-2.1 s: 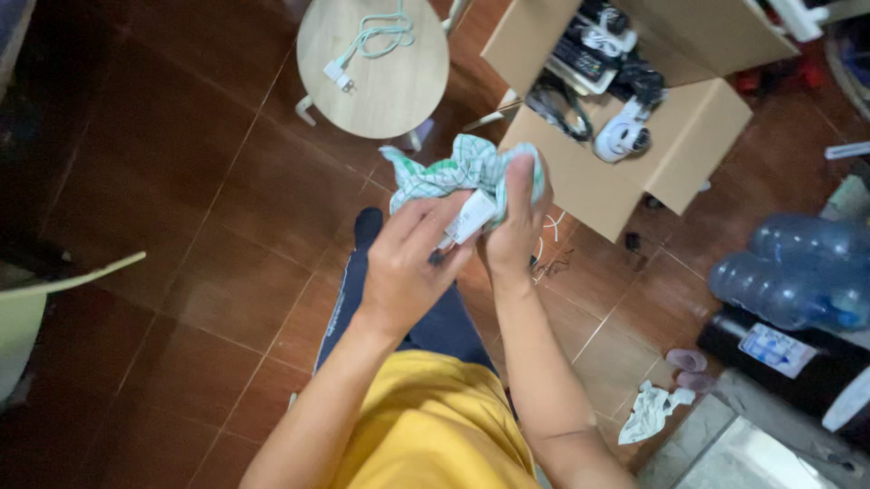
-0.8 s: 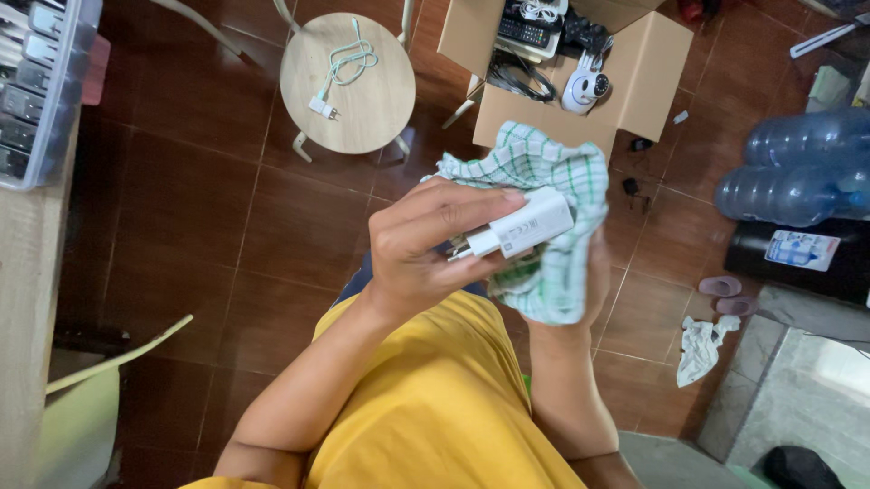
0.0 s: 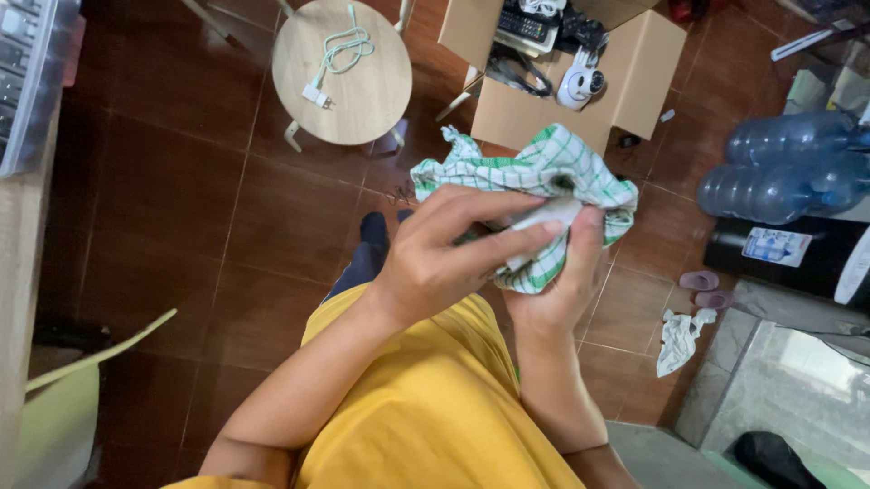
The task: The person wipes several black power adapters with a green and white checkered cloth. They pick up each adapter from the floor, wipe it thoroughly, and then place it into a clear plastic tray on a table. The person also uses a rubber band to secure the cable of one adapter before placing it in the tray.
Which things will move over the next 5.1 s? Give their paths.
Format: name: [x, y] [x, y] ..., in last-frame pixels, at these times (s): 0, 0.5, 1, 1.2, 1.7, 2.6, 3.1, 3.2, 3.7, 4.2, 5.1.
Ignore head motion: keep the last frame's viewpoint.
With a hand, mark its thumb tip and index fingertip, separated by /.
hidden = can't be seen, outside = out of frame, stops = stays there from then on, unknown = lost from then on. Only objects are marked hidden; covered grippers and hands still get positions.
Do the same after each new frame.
green and white checkered cloth: [551, 183] [579, 199] [516, 211] [522, 214] [478, 252] [536, 270] [614, 250] [620, 251] [619, 268] [599, 147] [521, 58]
white USB charger: [544, 221] [541, 217] [511, 240] [513, 235] [460, 225] [511, 245] [583, 262] [606, 260] [616, 220] [580, 103] [507, 1]
left hand: [515, 244]/[546, 225] [519, 244]/[518, 200] [520, 264]/[517, 225] [516, 257]/[513, 214] [470, 234]/[470, 219] [521, 258]/[525, 235] [599, 269]/[600, 250] [619, 275]/[631, 247] [633, 226]/[633, 202] [597, 91]/[595, 79] [529, 14]/[518, 3]
right hand: [598, 223]/[554, 195] [623, 213]/[597, 188] [567, 207]/[537, 207] [591, 185]/[548, 200] [504, 220]/[494, 212] [592, 244]/[554, 247] [619, 236]/[630, 233] [635, 232]/[627, 237] [635, 234]/[629, 217] [592, 111]/[586, 105] [522, 14]/[524, 27]

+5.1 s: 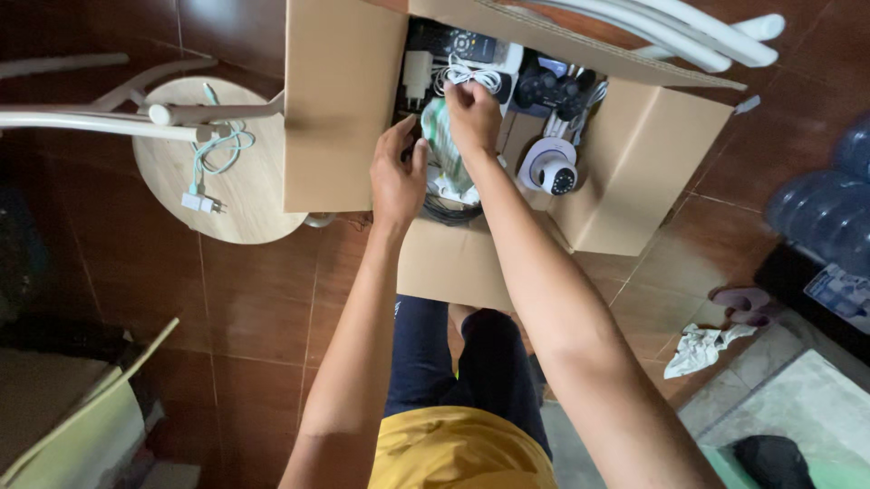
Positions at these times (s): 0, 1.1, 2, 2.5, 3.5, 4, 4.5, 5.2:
green and white checkered cloth: [446, 152] [711, 462] [771, 242] [704, 129] outside outside outside outside
white USB charger: [748, 105] [748, 105] [748, 105] [766, 163] [822, 343] [867, 462] outside outside
left hand: [422, 143]/[409, 118] outside/[723, 475] [815, 268]/[815, 252] [814, 162]/[797, 146] outside outside outside outside
right hand: [446, 87]/[454, 100] [725, 469]/[716, 456] [793, 234]/[801, 229] [725, 101]/[742, 96] outside outside outside outside

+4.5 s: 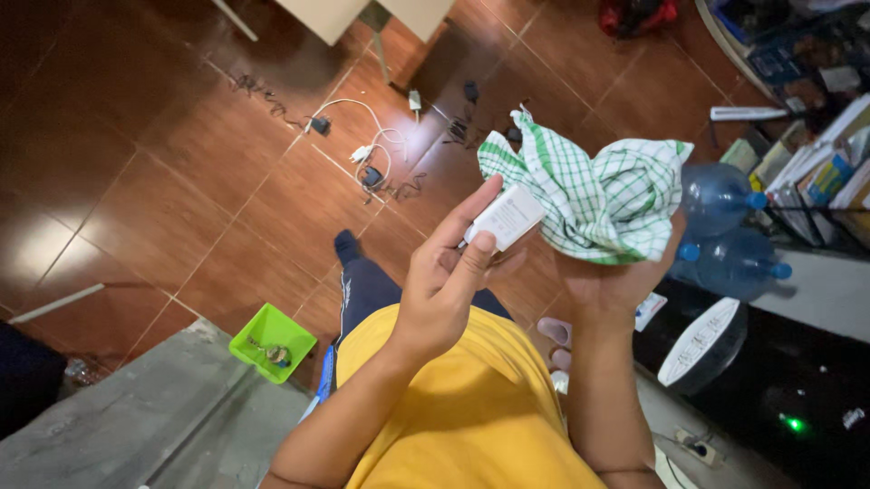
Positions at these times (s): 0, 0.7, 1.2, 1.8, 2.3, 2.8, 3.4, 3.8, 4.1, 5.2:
green and white checkered cloth: [598, 194] [217, 163] [180, 138] outside outside outside outside [209, 53] outside outside
white USB charger: [506, 219] [91, 207] outside outside outside outside outside outside outside outside
left hand: [486, 239]/[495, 185] [164, 239]/[118, 201] [70, 208]/[62, 161] outside outside outside outside outside outside outside
right hand: [679, 196]/[638, 159] [262, 156]/[231, 145] [169, 151]/[200, 126] outside outside outside outside [256, 38]/[236, 29] outside outside

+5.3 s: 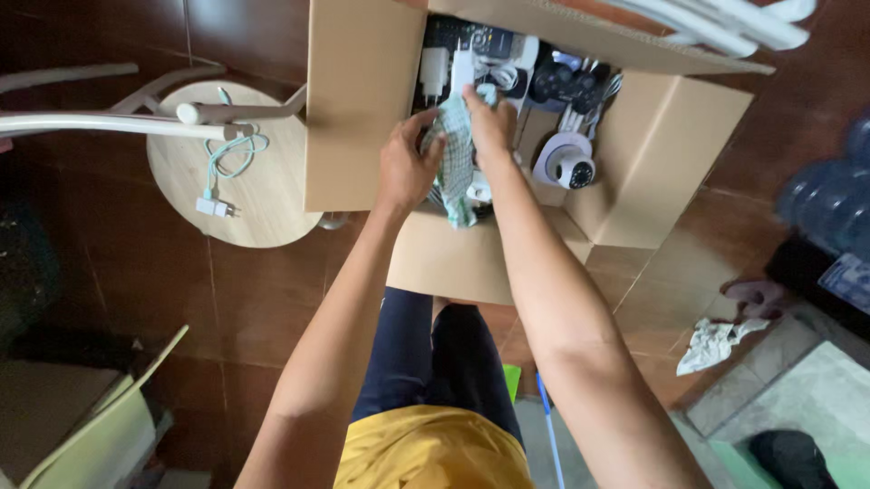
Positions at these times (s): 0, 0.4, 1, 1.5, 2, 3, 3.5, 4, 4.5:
green and white checkered cloth: [457, 152] [492, 149] [462, 106] [485, 175] [532, 360] [530, 458] [455, 442] [421, 438] [399, 426]
white USB charger: [462, 71] [475, 108] [455, 66] [468, 89] hidden hidden hidden hidden hidden
left hand: [442, 137]/[433, 111] [468, 130]/[465, 112] [443, 124]/[445, 113] [458, 153]/[468, 141] [529, 362]/[533, 344] outside/[533, 451] [461, 459]/[452, 441] [419, 465]/[400, 435] [396, 457]/[392, 432]
right hand: [467, 91]/[469, 97] [486, 113]/[488, 93] [467, 69]/[476, 68] [516, 158]/[515, 149] [567, 356]/[568, 345] [548, 443]/[532, 433] [456, 445]/[461, 422] [438, 421]/[437, 401] [407, 412]/[406, 395]

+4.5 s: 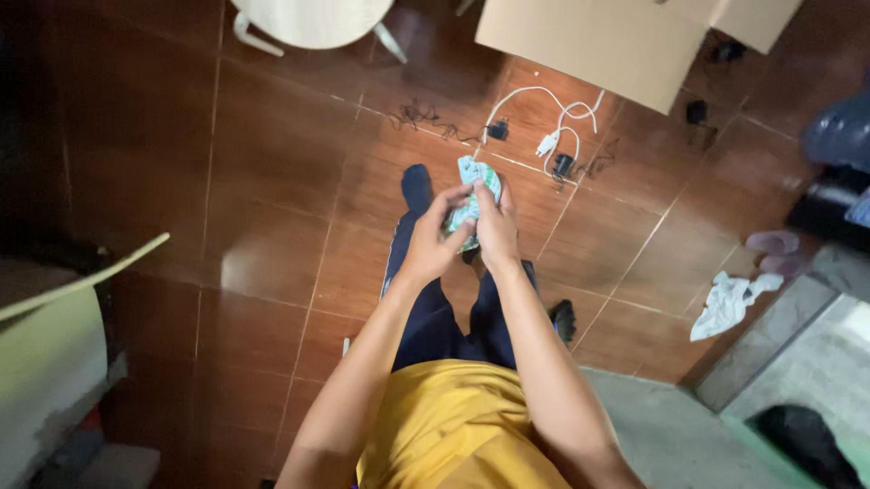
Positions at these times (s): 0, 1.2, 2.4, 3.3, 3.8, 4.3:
green and white checkered cloth: [472, 197] [711, 205] [866, 290] outside [645, 464] [564, 378]
black power adapter with cable: [696, 113] [696, 113] [778, 266] [628, 419] [578, 376] [501, 286]
left hand: [470, 226]/[467, 191] [744, 246]/[744, 241] [855, 262]/[843, 243] outside outside outside/[508, 447]
right hand: [481, 183]/[476, 172] [712, 184]/[712, 183] [851, 279]/[851, 248] outside [681, 470]/[641, 431] [604, 426]/[538, 358]

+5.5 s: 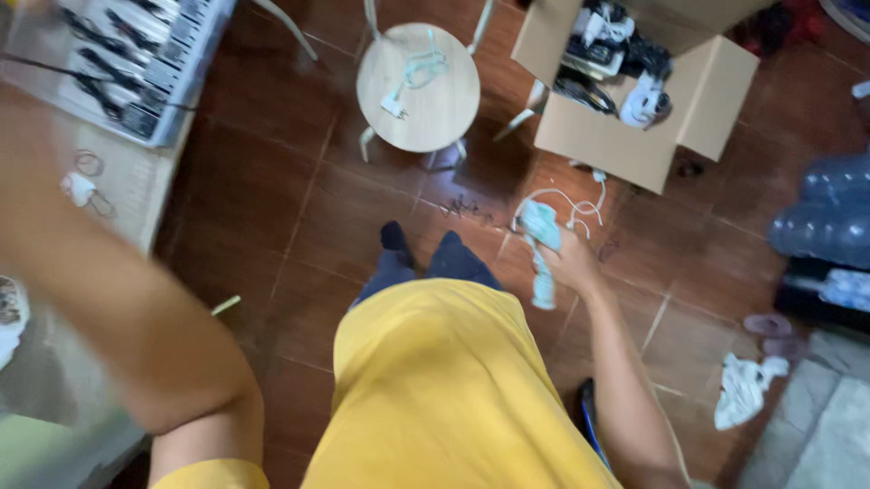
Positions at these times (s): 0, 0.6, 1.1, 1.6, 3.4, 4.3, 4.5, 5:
green and white checkered cloth: [540, 242] [508, 152] [532, 186] [547, 217] [441, 104] stops
black power adapter with cable: hidden [471, 201] [115, 54] [0, 69] hidden [475, 262] [507, 254] [503, 287]
left hand: [219, 62]/[160, 23] [506, 212]/[490, 197] [21, 51]/[61, 63] outside unknown
right hand: [534, 240]/[532, 232] [502, 166]/[507, 145] [528, 193]/[534, 180] [539, 219]/[550, 205] [477, 159]/[476, 170] [566, 308]/[533, 326] [612, 286]/[572, 271] [683, 271]/[644, 293]

